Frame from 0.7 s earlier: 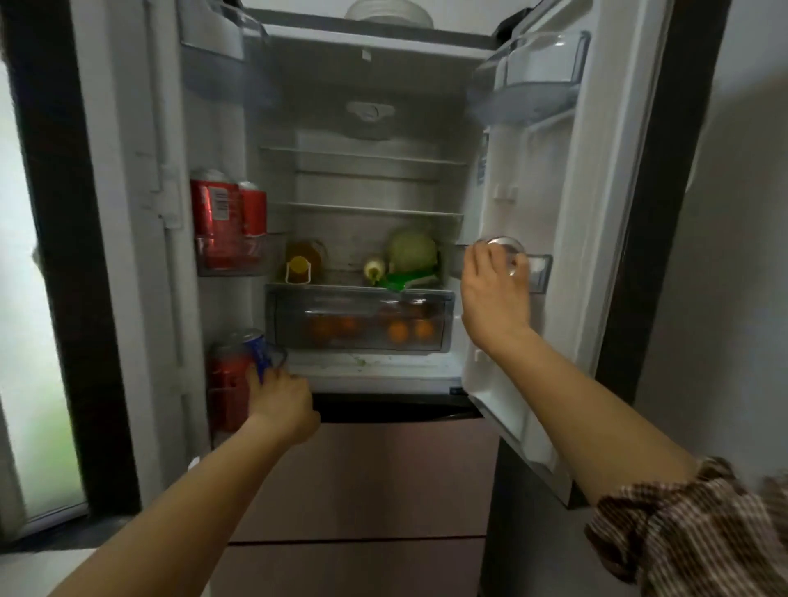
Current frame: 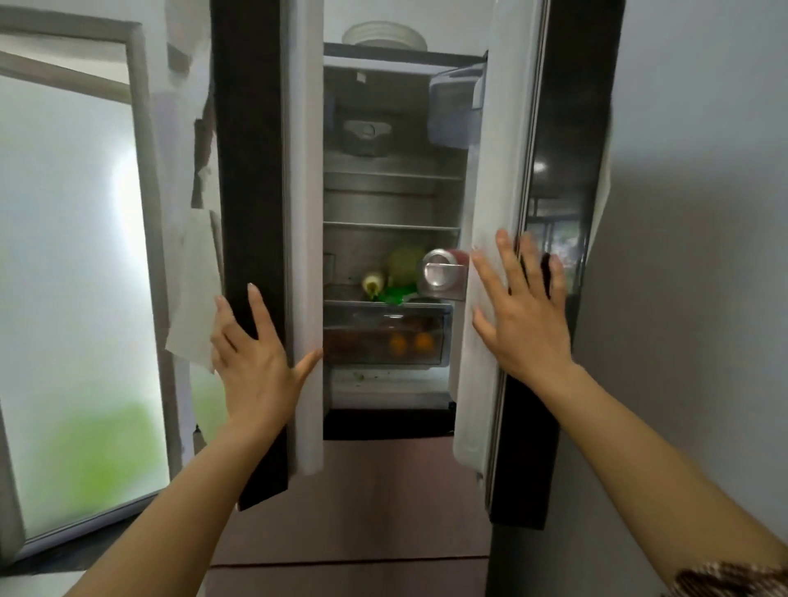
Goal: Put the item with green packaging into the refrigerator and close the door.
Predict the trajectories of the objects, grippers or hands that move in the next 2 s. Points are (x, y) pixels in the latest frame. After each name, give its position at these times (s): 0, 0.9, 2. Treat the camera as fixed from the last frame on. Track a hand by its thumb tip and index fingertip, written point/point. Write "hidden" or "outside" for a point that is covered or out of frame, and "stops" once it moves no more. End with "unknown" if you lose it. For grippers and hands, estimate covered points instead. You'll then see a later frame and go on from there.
right refrigerator door: (542, 252) (451, 271) (444, 250)
left hand: (321, 349)/(249, 287) (348, 345)/(337, 294) (333, 363)/(330, 302)
right hand: (476, 310)/(483, 242) (396, 297)/(450, 244) (366, 294)/(370, 261)

